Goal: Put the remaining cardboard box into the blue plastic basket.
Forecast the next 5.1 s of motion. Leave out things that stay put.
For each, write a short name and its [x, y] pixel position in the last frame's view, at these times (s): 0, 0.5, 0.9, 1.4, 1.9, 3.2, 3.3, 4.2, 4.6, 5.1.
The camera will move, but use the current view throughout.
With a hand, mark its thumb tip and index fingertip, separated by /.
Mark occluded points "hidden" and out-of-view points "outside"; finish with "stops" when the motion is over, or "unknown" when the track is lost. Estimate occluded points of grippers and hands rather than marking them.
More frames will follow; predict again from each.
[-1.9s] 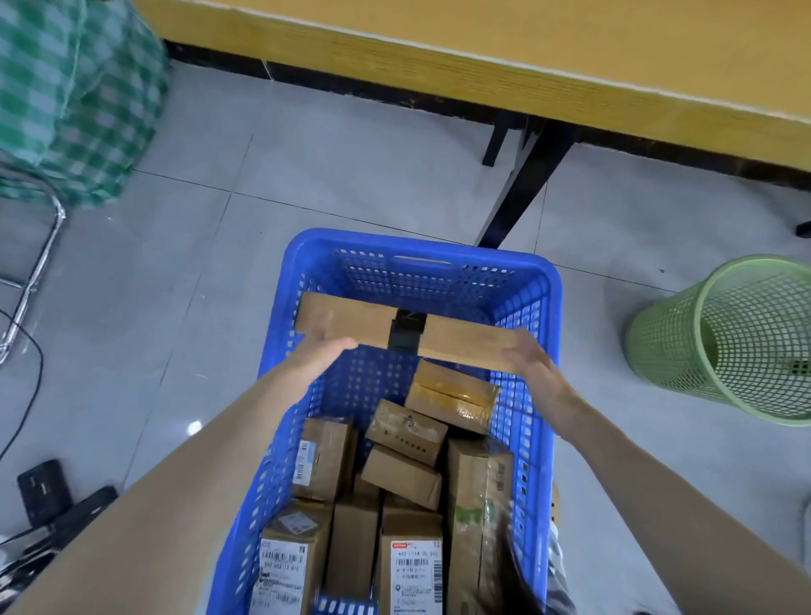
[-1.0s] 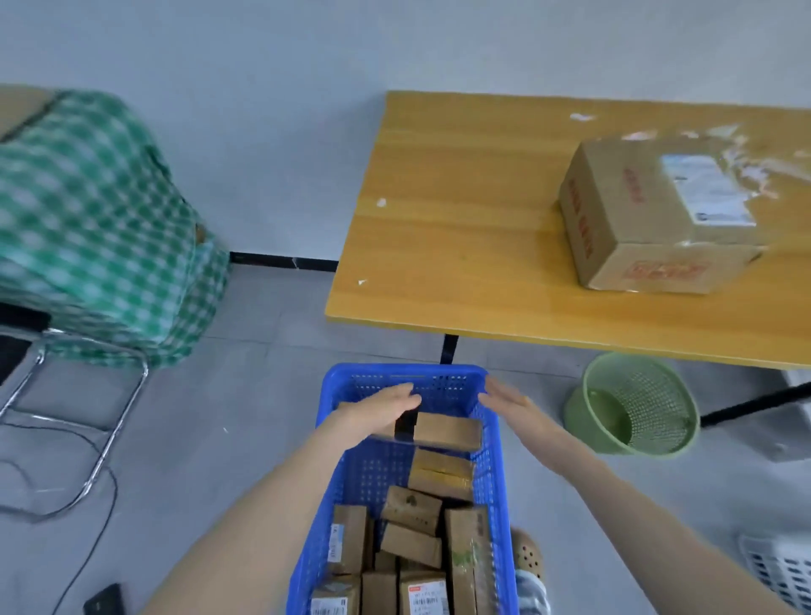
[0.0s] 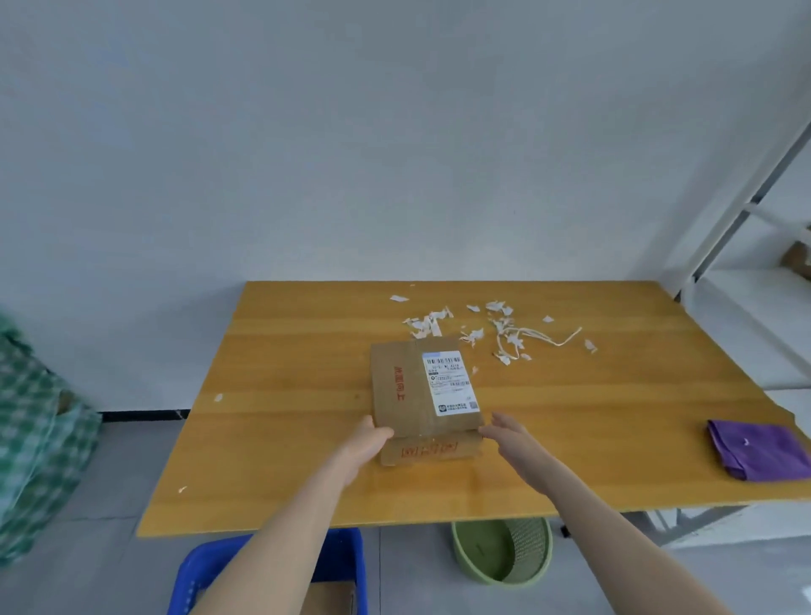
cardboard box with red print: [426, 398] [416, 418] [350, 462] outside outside outside outside outside outside outside
left hand: [391, 432]/[384, 421] [376, 432]/[362, 442] [284, 492]/[264, 504] outside outside outside outside outside outside outside
right hand: [477, 425]/[488, 410] [465, 426]/[469, 442] [405, 478]/[415, 489] outside outside outside outside outside outside outside

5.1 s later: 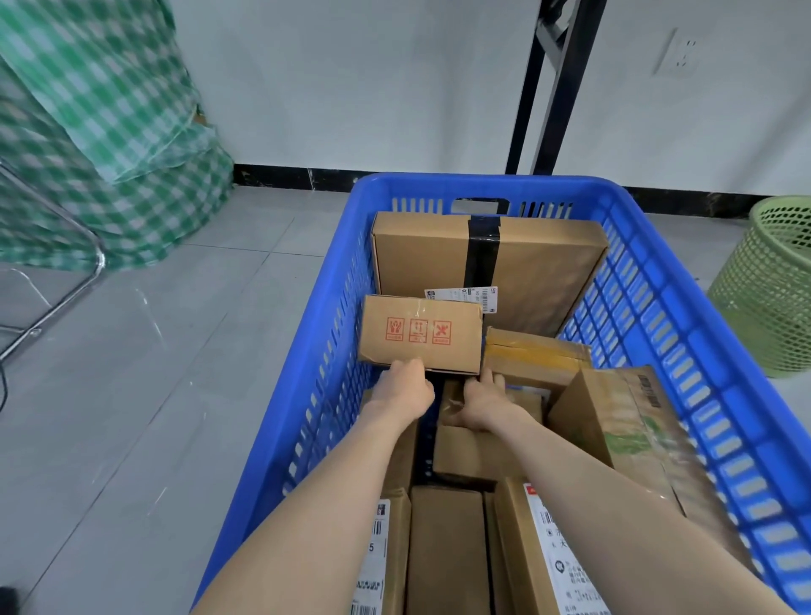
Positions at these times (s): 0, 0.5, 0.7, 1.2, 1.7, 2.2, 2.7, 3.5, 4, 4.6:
cardboard box with red print: [421, 334] [422, 330] [425, 318] [421, 333] [418, 350] [417, 358] [414, 355] [418, 325] [420, 314] [419, 314]
small cardboard box with black logo and white label: [459, 404] [497, 409] [492, 402] [538, 306] [562, 344] stops
left hand: [423, 374]/[418, 375] [402, 384]/[407, 328] [401, 380]/[403, 327] [410, 381]/[398, 359] [402, 409]/[399, 397] [418, 375]/[415, 382] [424, 382]/[418, 392] [408, 360]/[396, 307] [427, 345]/[414, 314] [429, 351]/[410, 307]
right hand: [444, 414]/[466, 382] [468, 407]/[454, 375] [454, 423]/[454, 356] [548, 313]/[581, 251] [474, 359]/[472, 308] [459, 384]/[465, 337] [462, 383]/[459, 324] [467, 345]/[450, 297] [452, 336]/[477, 298] [497, 404]/[487, 307]

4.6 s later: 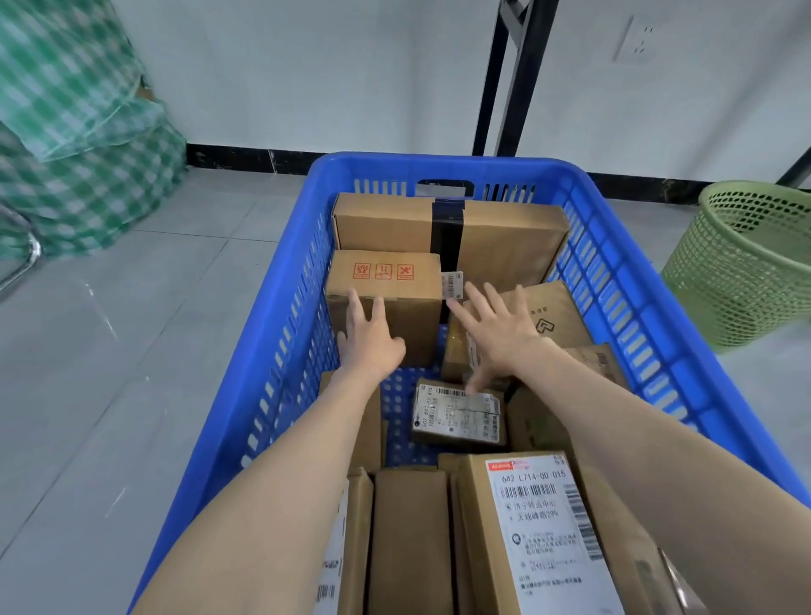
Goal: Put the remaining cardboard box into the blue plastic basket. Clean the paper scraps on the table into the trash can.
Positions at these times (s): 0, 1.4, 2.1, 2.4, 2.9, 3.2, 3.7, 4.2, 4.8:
small cardboard box with black logo and white label: [522, 330] [450, 403] stops
left hand: [394, 337]/[375, 292] [413, 403]/[396, 357] [420, 414]/[415, 365] [424, 399]/[425, 336] [425, 322]/[417, 245] [422, 305]/[376, 216] unknown
right hand: [463, 388]/[453, 291] [477, 392]/[480, 373] [482, 414]/[482, 375] [477, 397]/[473, 359] [494, 300]/[510, 228] [500, 266]/[535, 184] unknown

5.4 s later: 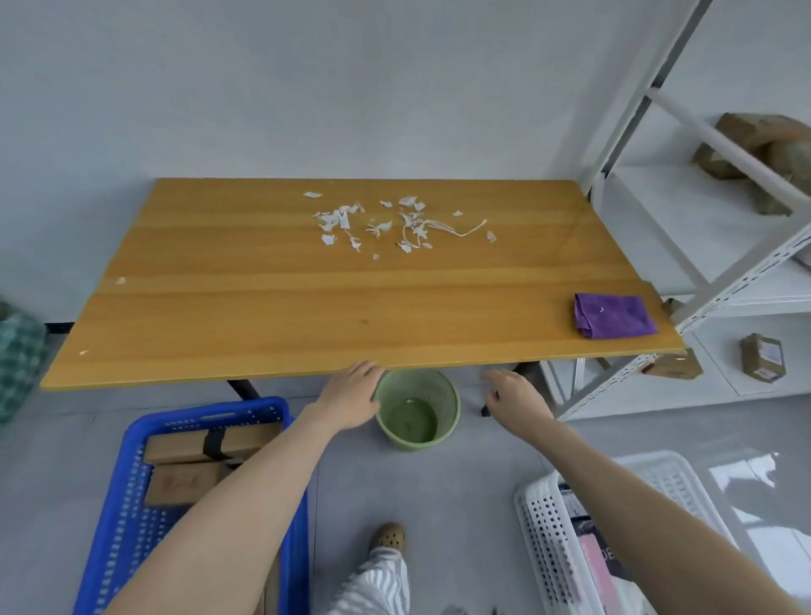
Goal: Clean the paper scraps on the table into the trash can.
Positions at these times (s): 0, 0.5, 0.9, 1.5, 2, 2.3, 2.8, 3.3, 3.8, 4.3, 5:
green mesh trash can: [416, 408] [416, 408] [416, 408] [437, 461] [383, 484] [375, 476] [317, 348] [287, 254] [228, 244] [237, 245] [248, 261]
left hand: [375, 390]/[382, 360] [410, 440]/[409, 422] [400, 453]/[401, 433] [391, 448]/[375, 441] [334, 489]/[338, 456] [285, 454]/[269, 428] [212, 286]/[220, 278] [194, 211]/[198, 194] [155, 195]/[138, 170] [181, 158]/[166, 150] [180, 155]/[167, 153]
right hand: [496, 387]/[484, 372] [447, 436]/[447, 427] [443, 438]/[444, 434] [468, 459]/[464, 454] [457, 456]/[455, 446] [450, 425]/[450, 419] [403, 255]/[403, 243] [361, 189]/[363, 177] [294, 168]/[306, 164] [305, 162]/[293, 169] [363, 255]/[356, 248]

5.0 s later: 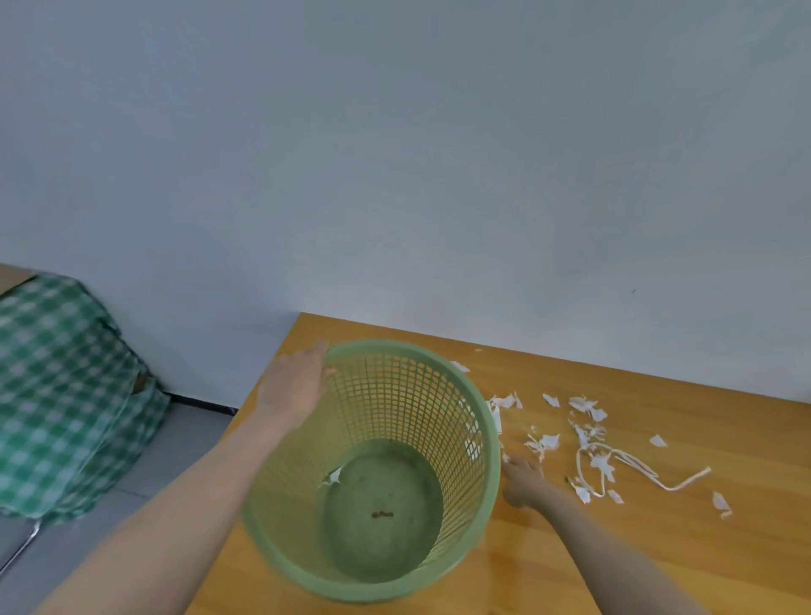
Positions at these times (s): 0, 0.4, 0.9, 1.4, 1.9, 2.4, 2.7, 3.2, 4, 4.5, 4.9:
green mesh trash can: [373, 469] [373, 462] [373, 463] [359, 444] [350, 423] stops
thin white paper scrap: [504, 458] [527, 438] [453, 378] [378, 429] stops
broad white paper scrap: hidden hidden hidden hidden [473, 451] [488, 350] [379, 419] [367, 481] stops
small white paper scrap: [582, 492] [582, 492] [582, 492] [582, 492] [582, 492] [582, 492] [579, 491] [575, 488] [544, 432] [395, 401] [380, 473]
left hand: [335, 361]/[320, 354] [334, 359]/[320, 348] [335, 364]/[320, 354] [325, 349]/[313, 333] [306, 336]/[292, 329] stops
right hand: [518, 487]/[504, 459] [520, 439]/[516, 422] [482, 386]/[450, 370] [498, 380]/[479, 363] [481, 485]/[462, 447] [480, 376]/[480, 342] [468, 364]/[443, 389] [566, 525]/[560, 486] [559, 456]/[544, 433] [471, 369]/[446, 356] [490, 455]/[478, 427]

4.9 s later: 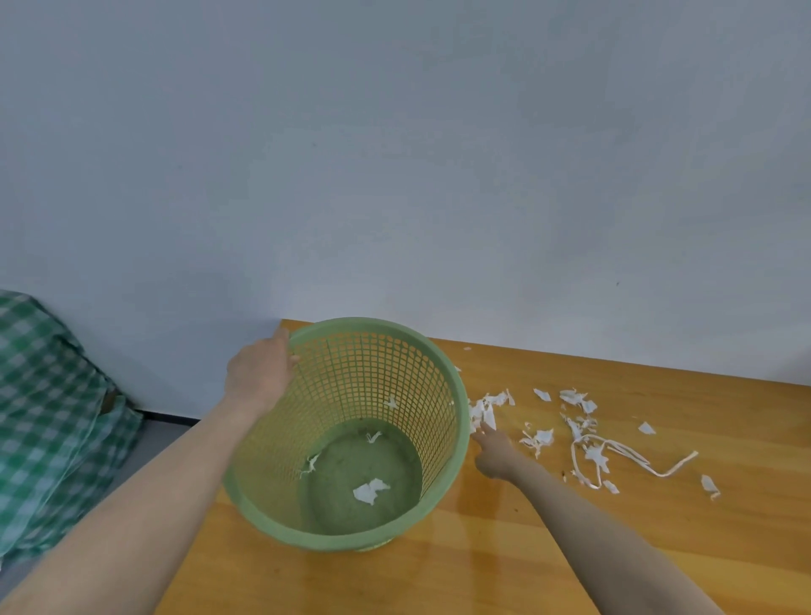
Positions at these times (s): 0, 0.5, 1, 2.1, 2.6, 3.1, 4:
small white paper scrap: hidden hidden hidden [479, 414] [463, 347] [398, 450] [397, 472]
right hand: [488, 455]/[473, 428] [475, 456]/[463, 436] [504, 345]/[487, 336] [472, 458]/[460, 439] [482, 364]/[462, 340] [430, 365]/[433, 356] [492, 432]/[485, 409]

